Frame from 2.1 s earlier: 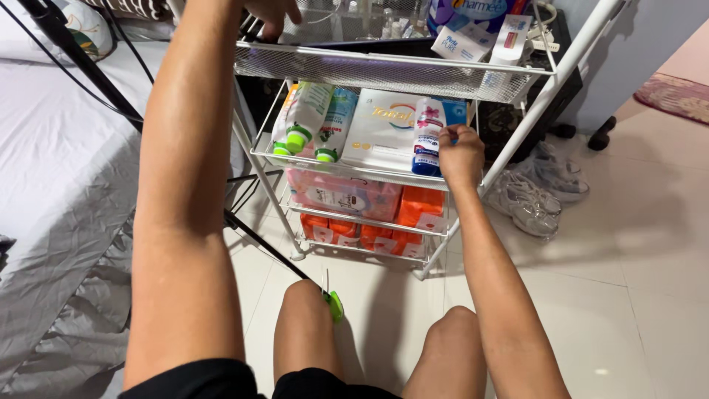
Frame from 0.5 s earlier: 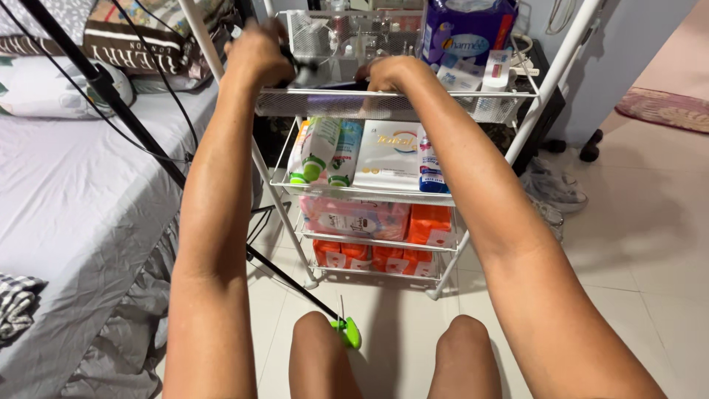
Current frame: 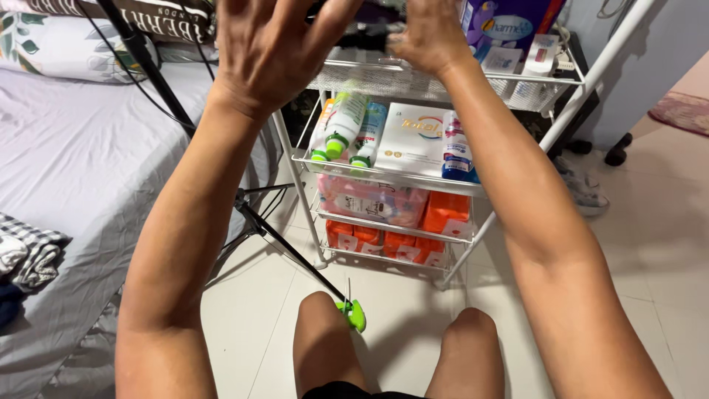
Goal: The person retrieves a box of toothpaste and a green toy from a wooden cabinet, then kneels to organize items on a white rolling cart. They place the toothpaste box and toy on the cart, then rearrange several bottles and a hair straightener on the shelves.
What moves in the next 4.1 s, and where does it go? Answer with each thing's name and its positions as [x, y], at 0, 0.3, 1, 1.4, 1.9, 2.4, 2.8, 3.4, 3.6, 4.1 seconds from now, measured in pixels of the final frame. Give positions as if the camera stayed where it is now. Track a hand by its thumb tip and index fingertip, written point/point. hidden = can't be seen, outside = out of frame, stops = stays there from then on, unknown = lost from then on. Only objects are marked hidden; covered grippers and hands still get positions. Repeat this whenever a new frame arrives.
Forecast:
purple hair straightener with black cord: [434, 74] [490, 80] outside [699, 146] [623, 170] [609, 203] [618, 215] [622, 260] [630, 265] [584, 214]

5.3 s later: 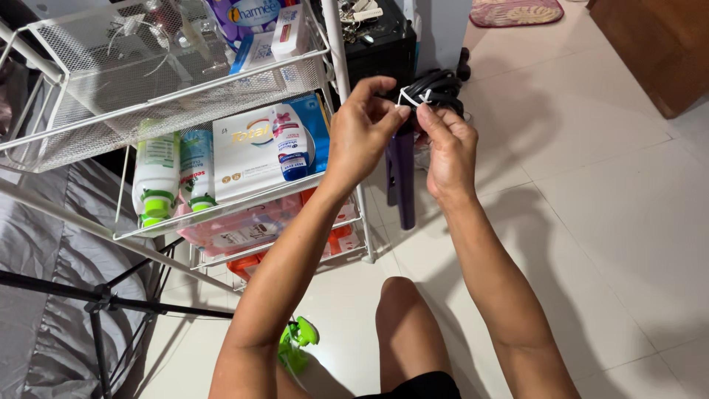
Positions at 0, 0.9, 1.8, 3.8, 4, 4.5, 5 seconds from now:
purple hair straightener with black cord: [402, 155] [417, 126] [350, 37] hidden hidden hidden hidden
green spray nozzle with tube: [306, 331] [306, 331] [306, 331] [306, 331] [306, 331] [306, 331] [321, 330]
green spray nozzle with tube: [296, 360] [296, 360] [296, 360] [296, 360] [296, 360] [303, 361] [311, 362]
green spray nozzle with tube: [285, 341] [285, 341] [285, 341] [285, 341] [285, 341] [285, 341] [299, 337]
left hand: [402, 111]/[390, 84] [412, 63]/[426, 9] outside [255, 170]/[240, 166] [211, 263]/[199, 263] [293, 350]/[277, 342] [314, 347]/[299, 327]
right hand: [425, 108]/[417, 114] [437, 60]/[429, 45] outside [333, 177]/[344, 145] [289, 286]/[285, 278] [335, 344]/[333, 334] [317, 333]/[322, 332]

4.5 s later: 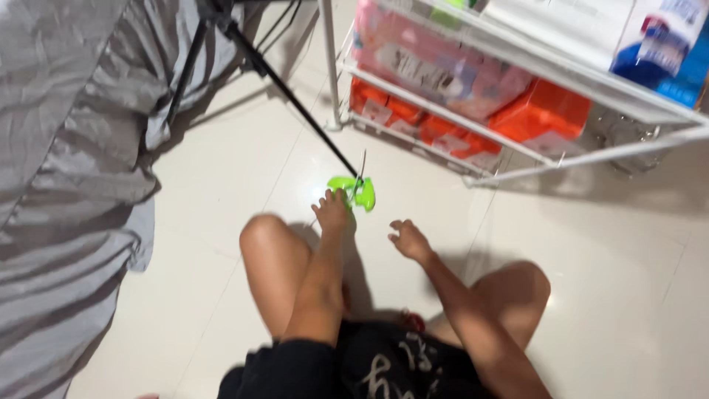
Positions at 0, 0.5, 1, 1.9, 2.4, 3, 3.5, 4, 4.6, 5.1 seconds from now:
green spray nozzle with tube: [366, 194] [379, 209] [413, 215] outside outside outside outside hidden hidden hidden
green spray nozzle with tube: [354, 225] [358, 231] [356, 238] [368, 231] [352, 203] [393, 103] [394, 77] [373, 80] [349, 114] [382, 117]
green spray nozzle with tube: [341, 185] [358, 200] [366, 215] [376, 186] [339, 162] outside outside outside [351, 13] [373, 22]
left hand: [347, 207]/[337, 189] [366, 219]/[364, 192] [363, 222]/[360, 199] [380, 192]/[382, 172] [353, 171]/[349, 146] outside outside outside [359, 19]/outside [386, 23]/outside
right hand: [389, 235]/[391, 224] [376, 209]/[378, 210] [410, 224]/[424, 218] outside outside outside outside outside outside outside

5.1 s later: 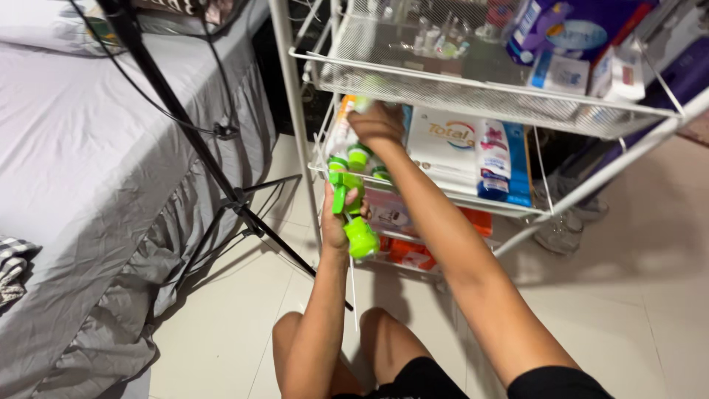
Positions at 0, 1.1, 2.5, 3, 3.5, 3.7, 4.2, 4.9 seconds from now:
green spray nozzle with tube: [361, 238] [375, 252] [346, 273] [327, 290] [336, 296] [342, 295] [342, 263] [405, 223]
green spray nozzle with tube: [346, 192] [368, 203] [361, 224] [336, 237] [343, 242] [346, 238] [304, 222] [341, 217]
left hand: [353, 192]/[346, 174] [381, 206]/[372, 182] [360, 233]/[379, 209] [336, 248]/[354, 222] [340, 250]/[356, 225] [345, 246]/[362, 222] [316, 227]/[309, 205] [353, 216]/[318, 200]
right hand: [347, 114]/[376, 89] [497, 148]/[530, 137] [384, 115]/[392, 101] [350, 155]/[367, 103] [347, 156]/[363, 114] [342, 150]/[369, 110] [400, 208]/[392, 183] [405, 242]/[404, 213]

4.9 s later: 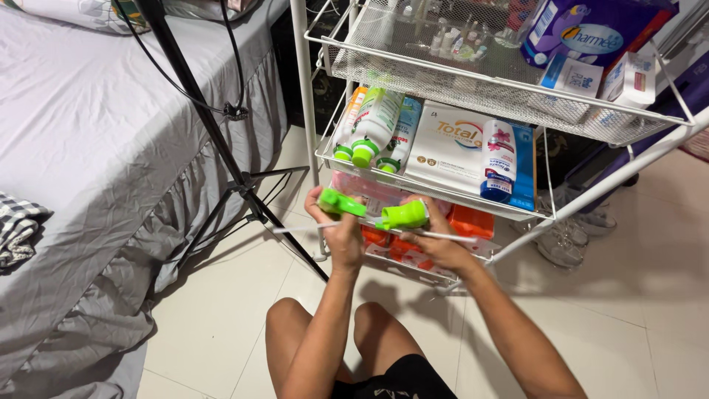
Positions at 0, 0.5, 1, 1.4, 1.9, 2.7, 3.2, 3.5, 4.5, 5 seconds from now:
green spray nozzle with tube: [404, 215] [500, 131] [467, 124] [448, 119] [459, 121] [482, 124] [422, 155] [462, 180] stops
green spray nozzle with tube: [341, 204] [288, 192] [298, 194] [298, 193] [302, 187] [286, 181] [356, 137] [365, 107] [315, 204] [460, 118]
white bottle with green label and cap: [376, 125] [376, 125] [376, 125] [376, 125] [376, 125] [376, 125] [376, 125] [379, 116] [431, 116] [422, 125]
left hand: [353, 204]/[319, 186] [284, 203]/[280, 195] [294, 204]/[291, 198] [294, 206]/[288, 197] [305, 205]/[296, 191] [306, 196]/[285, 181] [348, 154]/[322, 140] [351, 136]/[333, 110] [331, 200]/[305, 188] [379, 151]/[380, 122]
right hand: [403, 235]/[404, 206] [486, 146]/[499, 136] [487, 103]/[491, 93] [463, 87]/[468, 78] [435, 84]/[441, 73] [470, 132]/[502, 109] [406, 173]/[418, 128] [361, 176]/[365, 124] [434, 130]/[453, 122] [409, 149]/[439, 138]

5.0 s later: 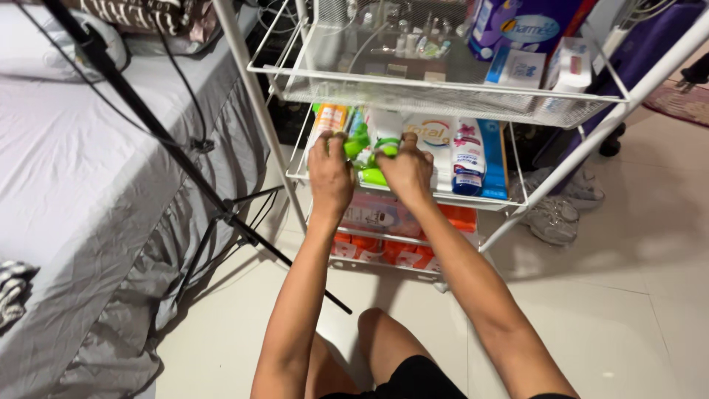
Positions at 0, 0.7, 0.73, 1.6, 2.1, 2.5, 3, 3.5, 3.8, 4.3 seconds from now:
green spray nozzle with tube: [356, 144] [420, 123] [423, 124] [399, 177] [399, 177] [399, 177] [350, 177] [329, 178] [368, 177] [356, 172]
white bottle with green label and cap: [387, 131] [446, 142] [446, 142] [448, 138] [446, 137] [456, 139] stops
white shampoo bottle with blue cap: [468, 156] [468, 156] [468, 156] [468, 156] [482, 153] [484, 159] [485, 156] stops
left hand: [347, 162]/[342, 136] [400, 153]/[398, 123] [398, 151]/[398, 120] [472, 161]/[451, 115] [441, 133]/[425, 119] [412, 118]/[395, 108] [368, 158]/[347, 131] [382, 150]/[347, 136] [377, 158]/[350, 139] [366, 75]/[356, 55]
right hand: [378, 156]/[406, 141] [449, 167]/[483, 145] [456, 166]/[490, 143] [509, 156]/[514, 141] [491, 159]/[504, 146] [482, 162]/[500, 148] [477, 165]/[495, 151] [475, 166]/[492, 152] [472, 164]/[491, 150] [457, 166]/[485, 144]

